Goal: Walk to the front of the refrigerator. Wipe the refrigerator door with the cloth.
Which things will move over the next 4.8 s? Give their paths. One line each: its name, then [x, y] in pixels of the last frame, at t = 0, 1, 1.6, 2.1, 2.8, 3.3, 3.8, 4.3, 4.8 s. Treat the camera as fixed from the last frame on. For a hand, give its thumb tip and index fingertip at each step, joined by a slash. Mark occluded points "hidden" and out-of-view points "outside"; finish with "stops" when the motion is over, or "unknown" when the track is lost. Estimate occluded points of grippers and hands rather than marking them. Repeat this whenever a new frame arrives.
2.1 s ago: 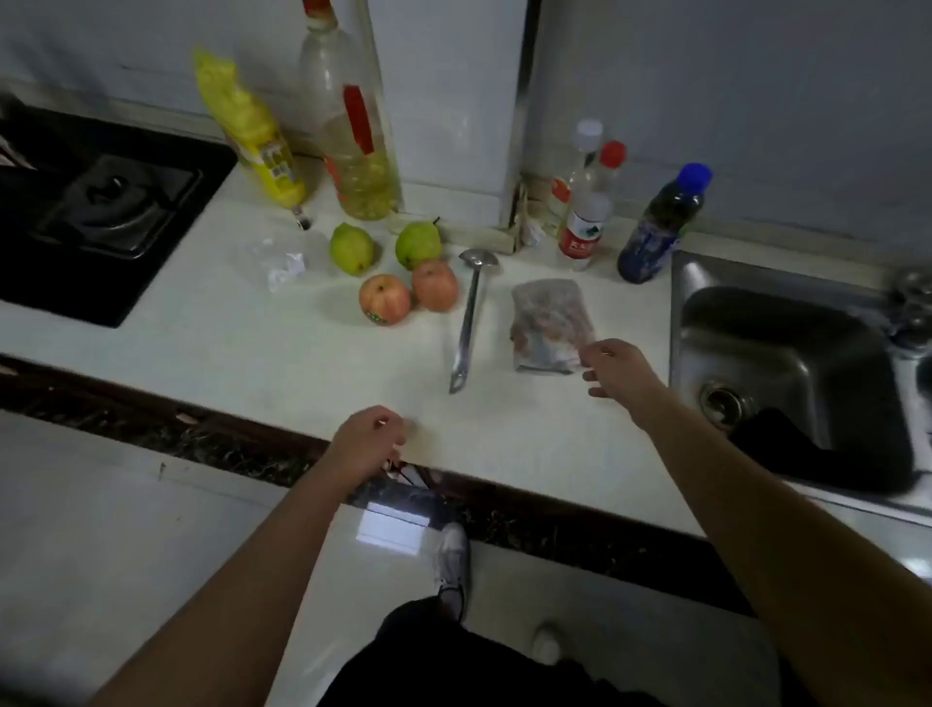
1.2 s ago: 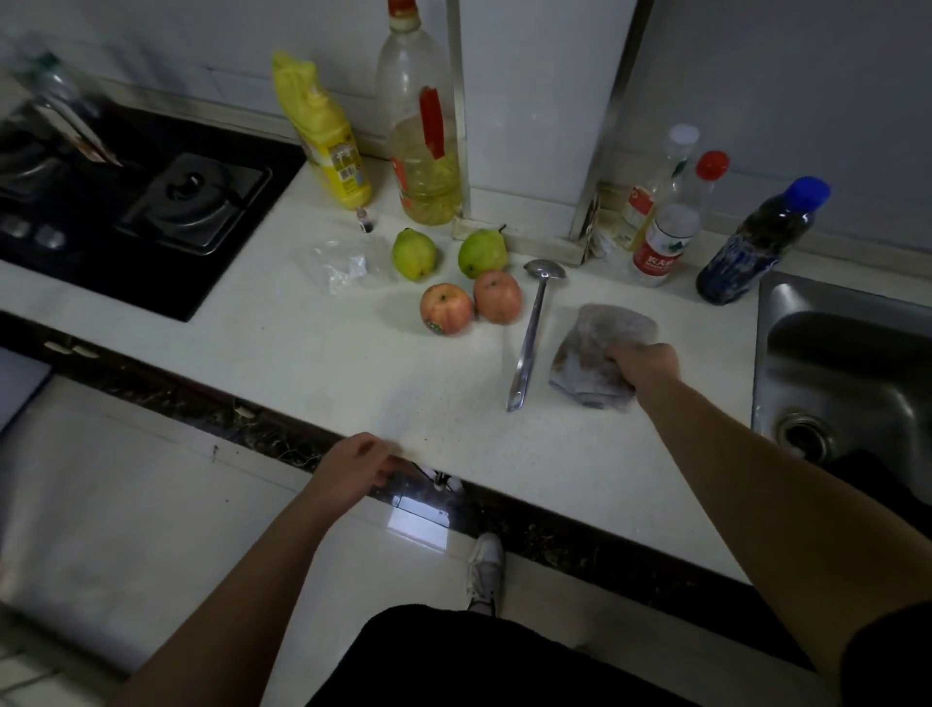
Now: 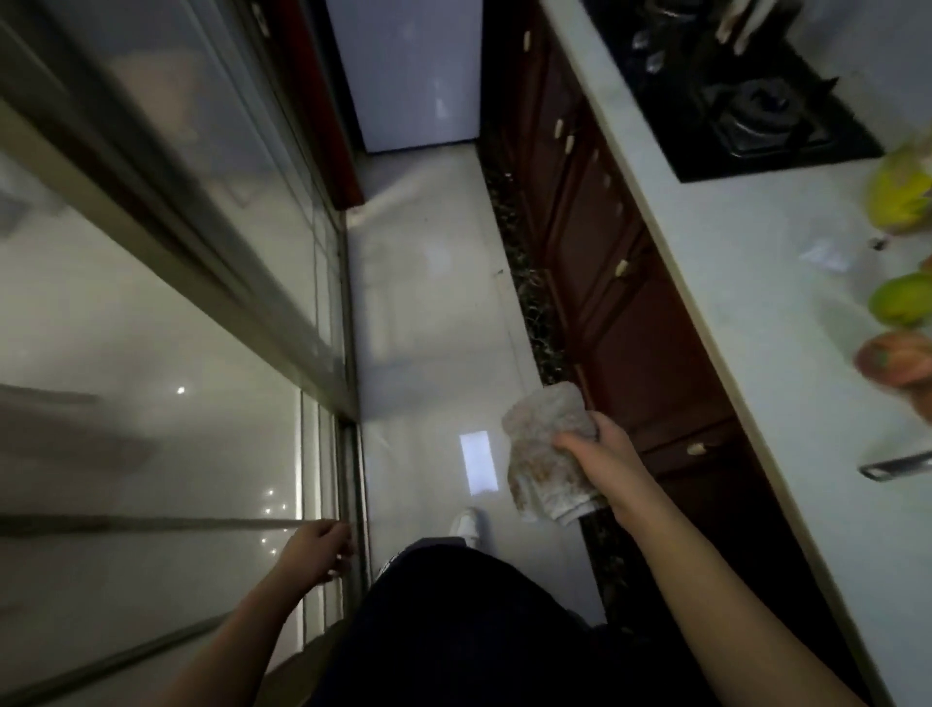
stained grey cloth: [555, 453] [467, 96] [460, 4] outside outside outside outside outside outside
left hand: [343, 535]/[349, 551] [327, 241]/[337, 245] [352, 70]/[355, 71] [333, 54]/[336, 54] outside outside outside outside outside
right hand: [551, 437]/[556, 420] [465, 91]/[464, 82] [458, 4]/[459, 1] outside outside outside outside outside outside

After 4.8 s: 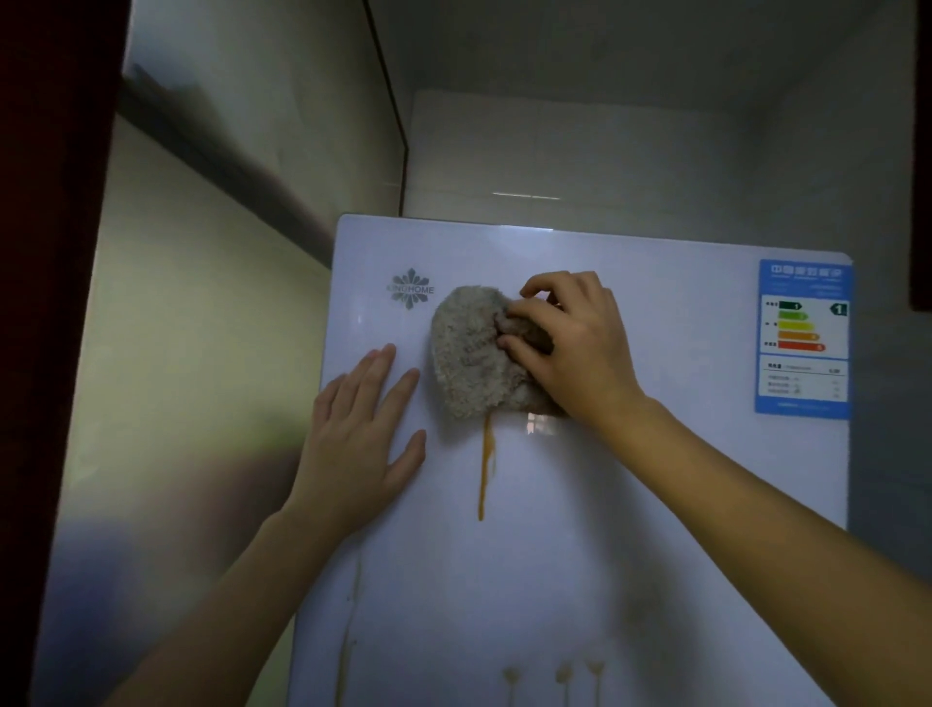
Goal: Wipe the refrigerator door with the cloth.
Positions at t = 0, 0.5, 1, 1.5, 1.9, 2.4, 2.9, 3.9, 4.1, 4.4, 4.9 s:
stained grey cloth: [488, 353] [478, 385] [472, 419] [500, 355] [495, 373] [412, 313] [446, 249] [571, 256] [481, 351] [526, 348] [476, 418]
left hand: [415, 429]/[405, 372] [417, 436]/[406, 373] [416, 440]/[405, 373] [416, 441]/[404, 372] [405, 441]/[388, 386] [410, 451]/[388, 385] stops
right hand: [508, 334]/[516, 311] [511, 359]/[519, 354] [474, 443]/[504, 376] [515, 365]/[531, 309] [505, 383]/[520, 335] [420, 322]/[436, 271] [450, 261]/[473, 220] [573, 264]/[605, 229] [494, 360]/[512, 314] [541, 356]/[562, 315] [494, 420]/[500, 372]

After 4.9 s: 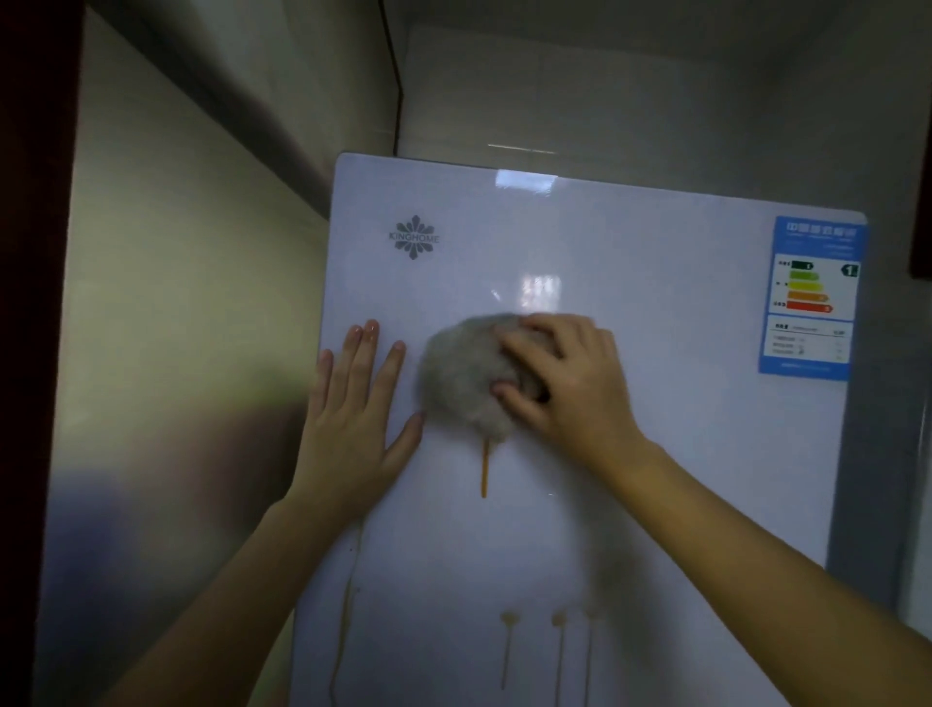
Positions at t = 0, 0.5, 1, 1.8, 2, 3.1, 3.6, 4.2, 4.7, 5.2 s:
stained grey cloth: [481, 375] [524, 434] [473, 407] [555, 447] [549, 399] [545, 470] [571, 470] [494, 489] [561, 458] [653, 390]
left hand: [413, 411]/[391, 341] [412, 410]/[392, 341] [415, 407]/[391, 340] [415, 406]/[400, 346] [420, 415]/[410, 359] [421, 417]/[411, 357] [449, 403]/[439, 347] [449, 405]/[440, 348] [448, 405]/[441, 349] [481, 406]/[469, 345]
right hand: [499, 377]/[506, 329] [537, 438]/[547, 392] [486, 418]/[505, 368] [570, 453]/[589, 409] [557, 415]/[587, 371] [548, 482]/[578, 435] [574, 484]/[604, 438] [497, 500]/[526, 453] [570, 470]/[594, 427] [656, 399]/[689, 357]

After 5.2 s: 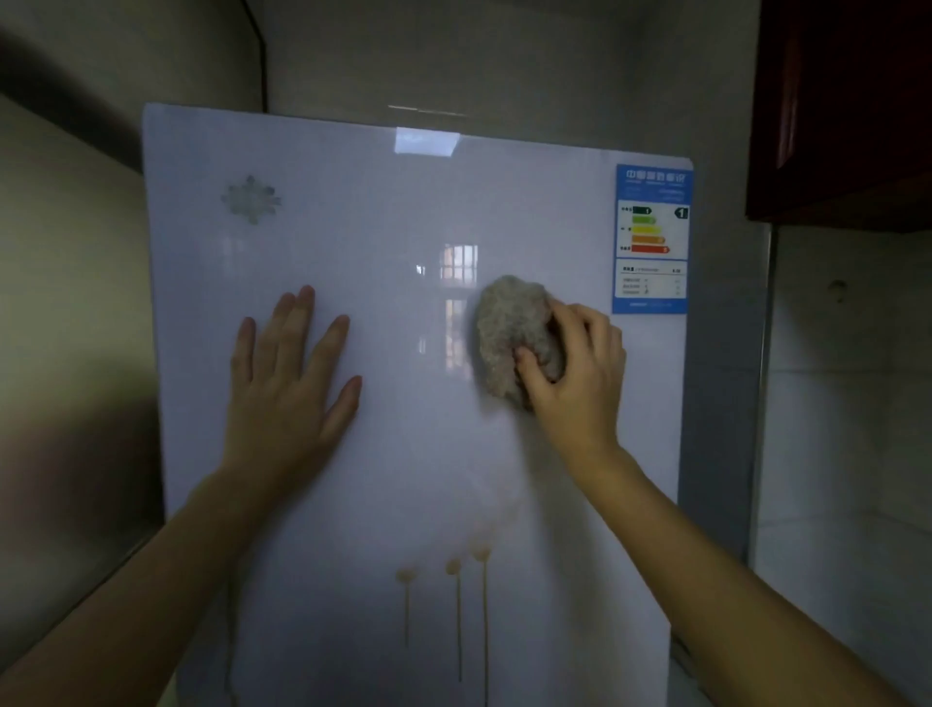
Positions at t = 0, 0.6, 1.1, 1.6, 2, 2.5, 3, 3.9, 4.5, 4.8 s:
stained grey cloth: [518, 340] [523, 241] [522, 201] [507, 176] [584, 176] [580, 275] [600, 360] [497, 598] [464, 581] [481, 471]
left hand: [351, 374]/[331, 313] [388, 346]/[371, 287] [389, 344]/[371, 285] [389, 347]/[373, 286] [387, 348]/[371, 287] [388, 351]/[370, 289] [393, 352]/[372, 288] [399, 382]/[379, 320] [354, 420]/[340, 355] [353, 421]/[336, 357]
right hand: [521, 347]/[548, 305] [529, 247]/[551, 206] [528, 206]/[548, 170] [519, 179]/[535, 140] [590, 170]/[608, 140] [594, 279]/[612, 240] [616, 361]/[627, 325] [514, 592]/[501, 553] [479, 581]/[478, 528] [491, 476]/[505, 429]

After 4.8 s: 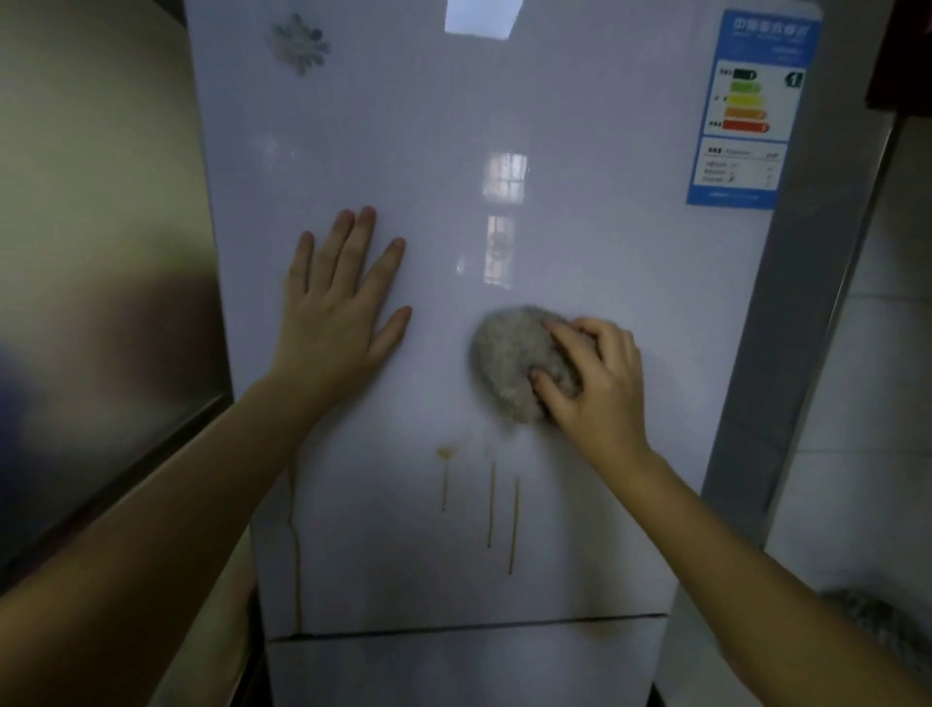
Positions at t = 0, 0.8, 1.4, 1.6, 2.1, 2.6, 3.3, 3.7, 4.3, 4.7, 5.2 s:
stained grey cloth: [524, 363] [386, 424] [281, 353] [298, 427] [283, 396] [252, 376] [287, 411] [284, 385] [421, 468] [487, 490] [473, 501]
left hand: [402, 301]/[386, 235] [302, 511]/[269, 463] [301, 516]/[269, 463] [298, 519]/[273, 461] [295, 526]/[271, 467] [294, 525]/[272, 469] [299, 525]/[279, 464] [292, 535]/[273, 481] [297, 534]/[278, 477] [299, 534]/[277, 476] [340, 497]/[319, 438]
right hand: [535, 367]/[553, 324] [401, 431]/[405, 382] [304, 361]/[305, 308] [318, 427]/[312, 381] [307, 391]/[296, 345] [279, 374]/[274, 325] [305, 404]/[299, 361] [308, 389]/[307, 337] [439, 470]/[451, 426] [495, 495]/[513, 453] [485, 505]/[500, 463]

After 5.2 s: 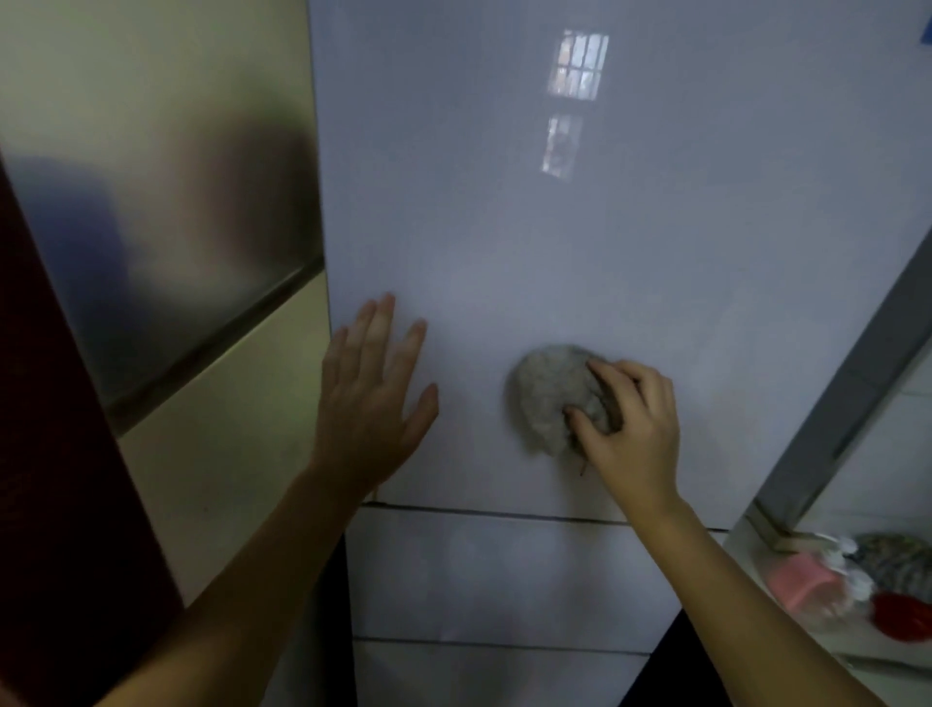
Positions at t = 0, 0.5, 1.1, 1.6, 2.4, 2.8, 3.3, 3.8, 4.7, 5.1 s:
stained grey cloth: [561, 399] [617, 436] [586, 484] [545, 496] [720, 418] [749, 426] [737, 491] [788, 323] [789, 325] [681, 384]
left hand: [429, 379]/[410, 316] [462, 377]/[456, 319] [462, 376]/[453, 319] [464, 377]/[453, 319] [468, 380]/[454, 319] stops
right hand: [574, 405]/[594, 364] [624, 442]/[646, 405] [602, 494]/[615, 460] [561, 507]/[576, 473] [725, 422]/[754, 403] [760, 423]/[780, 418] [746, 495]/[760, 492] [797, 328]/[830, 310] [780, 314]/[844, 307] [670, 394]/[713, 352]

